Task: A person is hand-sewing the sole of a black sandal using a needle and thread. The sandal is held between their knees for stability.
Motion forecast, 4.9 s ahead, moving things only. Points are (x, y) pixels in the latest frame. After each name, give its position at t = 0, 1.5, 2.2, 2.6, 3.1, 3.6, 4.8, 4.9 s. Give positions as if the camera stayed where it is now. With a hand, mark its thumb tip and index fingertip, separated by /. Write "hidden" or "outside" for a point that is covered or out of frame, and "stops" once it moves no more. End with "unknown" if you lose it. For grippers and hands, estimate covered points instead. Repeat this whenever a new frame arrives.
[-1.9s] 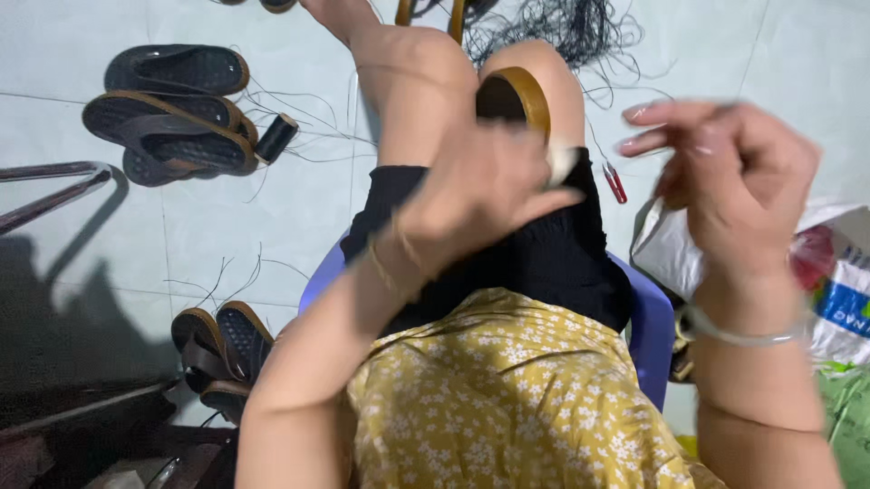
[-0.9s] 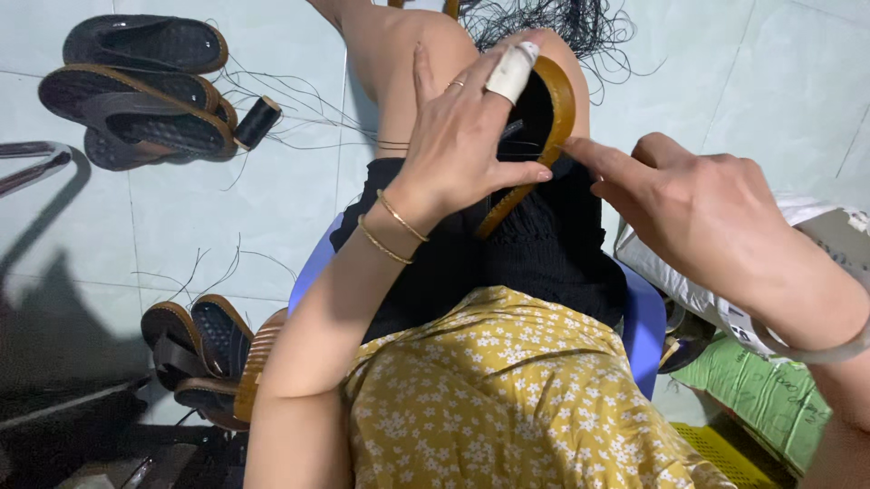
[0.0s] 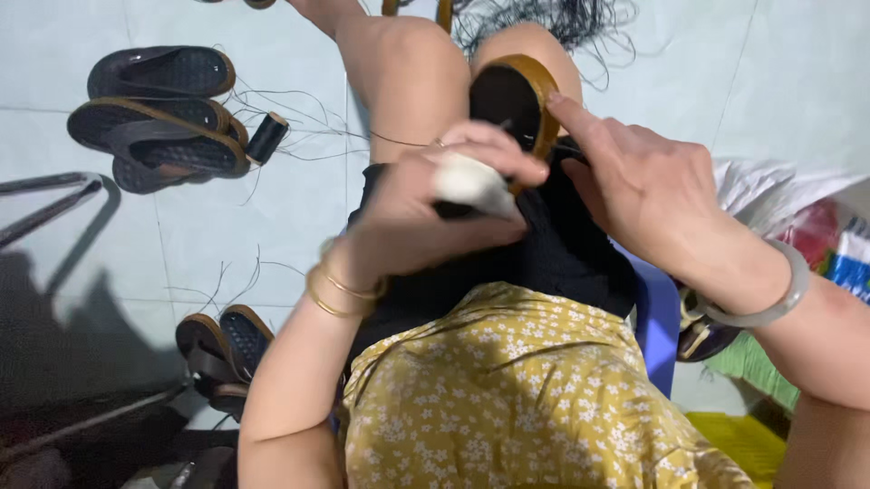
black sandal with tan sole: (517, 120) (516, 139) (506, 127) (506, 127) (506, 127) (506, 127) (514, 134) (517, 136)
wooden-handled sewing awl: (571, 153) (589, 152) (589, 256) (608, 213) (630, 165) (724, 177) hidden hidden
black sewing thread: (401, 141) (398, 92) (419, 91) (644, 103) (543, 160) (428, 65) (385, 145) (385, 145)
left hand: (519, 209)/(527, 181) (524, 166)/(512, 108) (553, 225)/(547, 220) (460, 122)/(472, 71) outside outside (546, 174)/(512, 54) (550, 175)/(515, 60)
right hand: (569, 174)/(560, 109) (550, 182)/(560, 184) (596, 199)/(537, 181) unknown

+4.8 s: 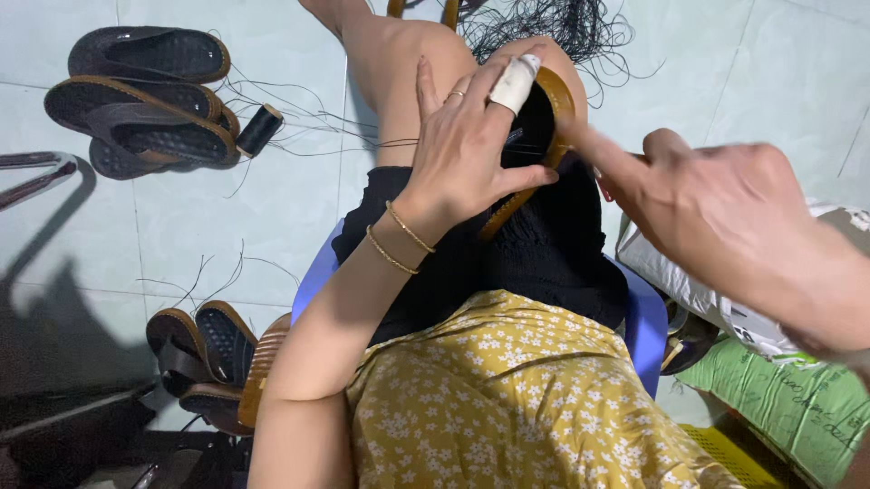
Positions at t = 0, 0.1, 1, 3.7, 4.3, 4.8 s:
black sandal with tan sole: (536, 139) (537, 142) (542, 144) (515, 146) stops
wooden-handled sewing awl: hidden hidden (590, 159) (667, 155) (738, 101) (606, 154)
black sewing thread: (397, 141) (397, 141) (395, 146) (564, 147) (466, 84) (441, 143)
left hand: (557, 182)/(535, 59) (561, 183)/(537, 65) (516, 147)/(538, 126) (442, 18)/(463, 42) (468, 146)/(444, 115) (401, 152)/(379, 191)
right hand: (617, 183)/(569, 120) (610, 183)/(560, 117) (582, 182)/(577, 126) (612, 170)/(626, 182) (683, 114)/(682, 86) (627, 175)/(578, 130)

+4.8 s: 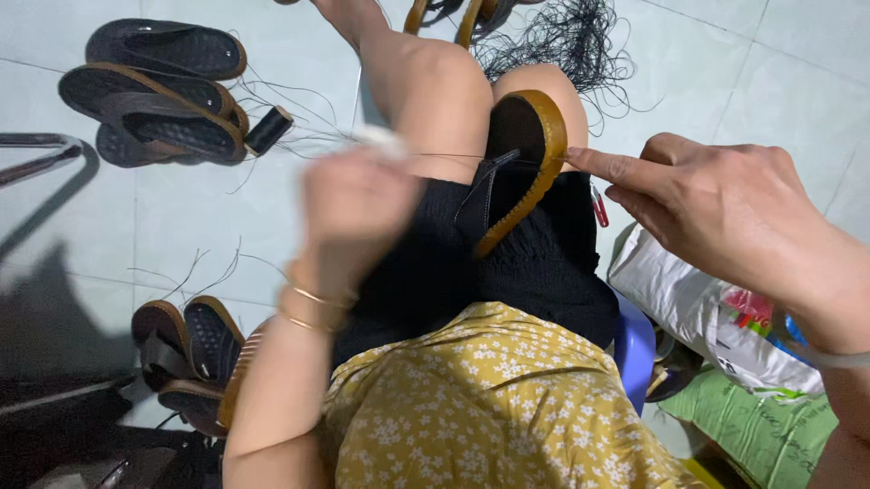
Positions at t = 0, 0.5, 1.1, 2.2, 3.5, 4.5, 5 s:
black sandal with tan sole: (519, 163) (529, 160) stops
wooden-handled sewing awl: (605, 177) (602, 186) (606, 185) (581, 172) (670, 184) (646, 209) (710, 212)
black sewing thread: (449, 155) (402, 152) (402, 152) (401, 155) (481, 126) (463, 86) (456, 70)
left hand: (409, 161)/(384, 197) (556, 195)/(531, 74) (566, 190)/(542, 87) (522, 165)/(536, 130) (472, 146)/(478, 103) (495, 130)/(472, 155) outside
right hand: (623, 198)/(580, 152) (628, 202)/(581, 161) (620, 210)/(586, 160) (585, 190)/(572, 151) (608, 212)/(632, 179) (643, 189)/(637, 151) (678, 199)/(671, 248)

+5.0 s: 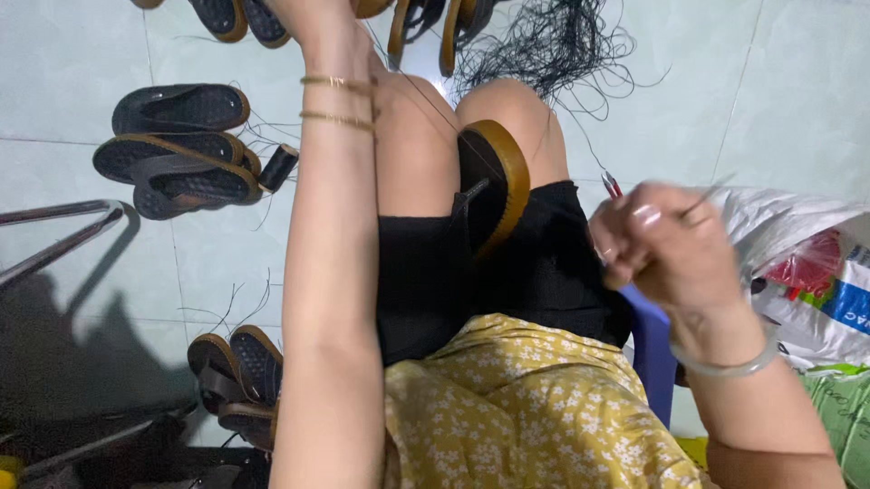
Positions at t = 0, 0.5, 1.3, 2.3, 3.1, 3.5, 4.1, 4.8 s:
black sandal with tan sole: (489, 186) (500, 225) (518, 189) (544, 183) (529, 180) (518, 192) (524, 198) (532, 195)
wooden-handled sewing awl: (666, 228) (554, 119) (575, 150) (609, 225) (590, 217) (580, 220) (587, 231) (633, 274)
black sewing thread: (428, 102) (394, 195) hidden hidden hidden (376, 211) (388, 209) (400, 206)
left hand: outside outside/(16, 253) (449, 266)/(443, 258) (564, 223)/(549, 129) (558, 224)/(550, 132) (515, 238)/(499, 243) (496, 293)/(498, 286) (538, 223)/(531, 195)
right hand: (630, 219)/(637, 265) (518, 145)/(523, 114) (554, 165)/(531, 137) (623, 254)/(589, 211) (591, 232)/(569, 212) (587, 247)/(589, 231) (575, 251)/(569, 206) (709, 272)/(634, 228)

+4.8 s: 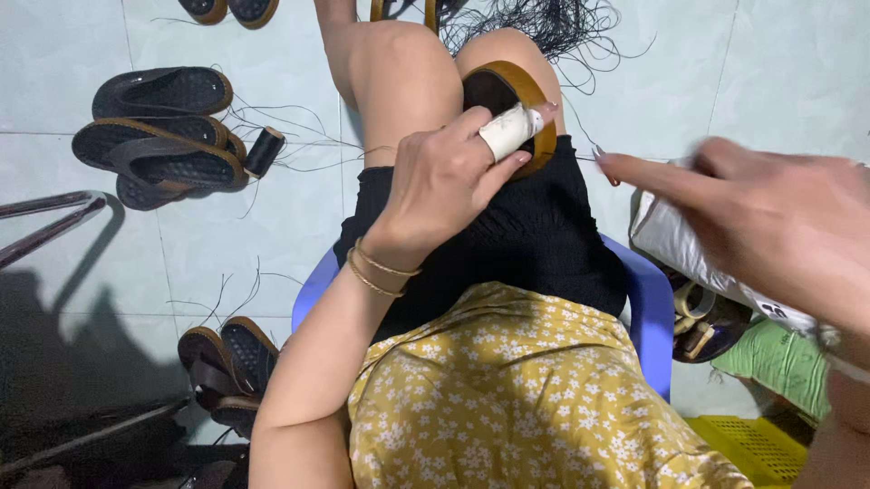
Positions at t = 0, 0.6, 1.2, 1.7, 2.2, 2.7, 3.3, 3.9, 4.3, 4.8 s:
black sandal with tan sole: (514, 115) (487, 121) (487, 121) (487, 121) (487, 121) (487, 121) (490, 124) (512, 121) (499, 119) (505, 113)
wooden-handled sewing awl: (622, 198) (667, 233) (674, 161) (638, 180) (618, 222) (641, 148) (577, 154) (567, 144) (570, 148) (570, 152)
black sewing thread: (381, 149) (412, 105) (399, 103) (400, 83) (400, 66) (394, 155) (373, 169) (373, 169) (367, 171) (381, 156)
left hand: (524, 158)/(515, 127) (385, 86)/(328, 32) (488, 184)/(491, 150) (431, 109)/(426, 77) outside (135, 172)/(156, 178) (525, 182)/(485, 63) (544, 170)/(521, 63) (508, 171)/(492, 139) (516, 177)/(510, 124)
right hand: (701, 200)/(623, 159) (654, 229)/(650, 247) (671, 189)/(691, 91) (607, 183)/(596, 123) (634, 157)/(648, 203) (621, 180)/(589, 134) (588, 188)/(548, 137) (584, 167)/(560, 135) (573, 175)/(584, 150) (570, 167)/(544, 131)

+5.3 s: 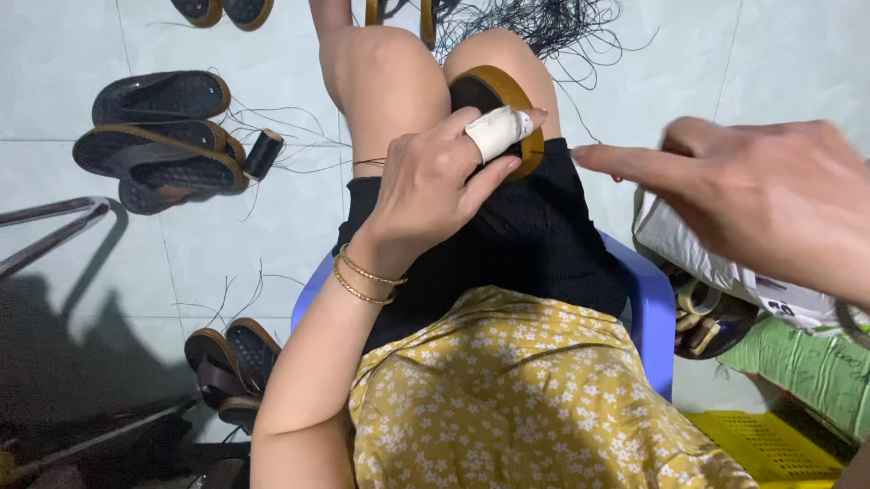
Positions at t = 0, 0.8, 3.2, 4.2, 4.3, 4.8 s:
black sandal with tan sole: (500, 115) (506, 125) (483, 134) stops
wooden-handled sewing awl: (599, 147) (648, 137) (616, 180) (695, 184) (767, 144) (574, 202)
black sewing thread: (370, 162) (375, 107) (402, 73) (391, 137) (424, 163) (458, 177)
left hand: (516, 162)/(535, 117) (542, 151)/(520, 93) outside (530, 248)/(529, 165) (340, 234)/(363, 175) (434, 207)/(397, 160)
right hand: (664, 196)/(591, 153) (603, 164)/(611, 125) (600, 139)/(611, 184) (681, 184)/(666, 220) (673, 152)/(687, 133) (598, 227)/(544, 183)

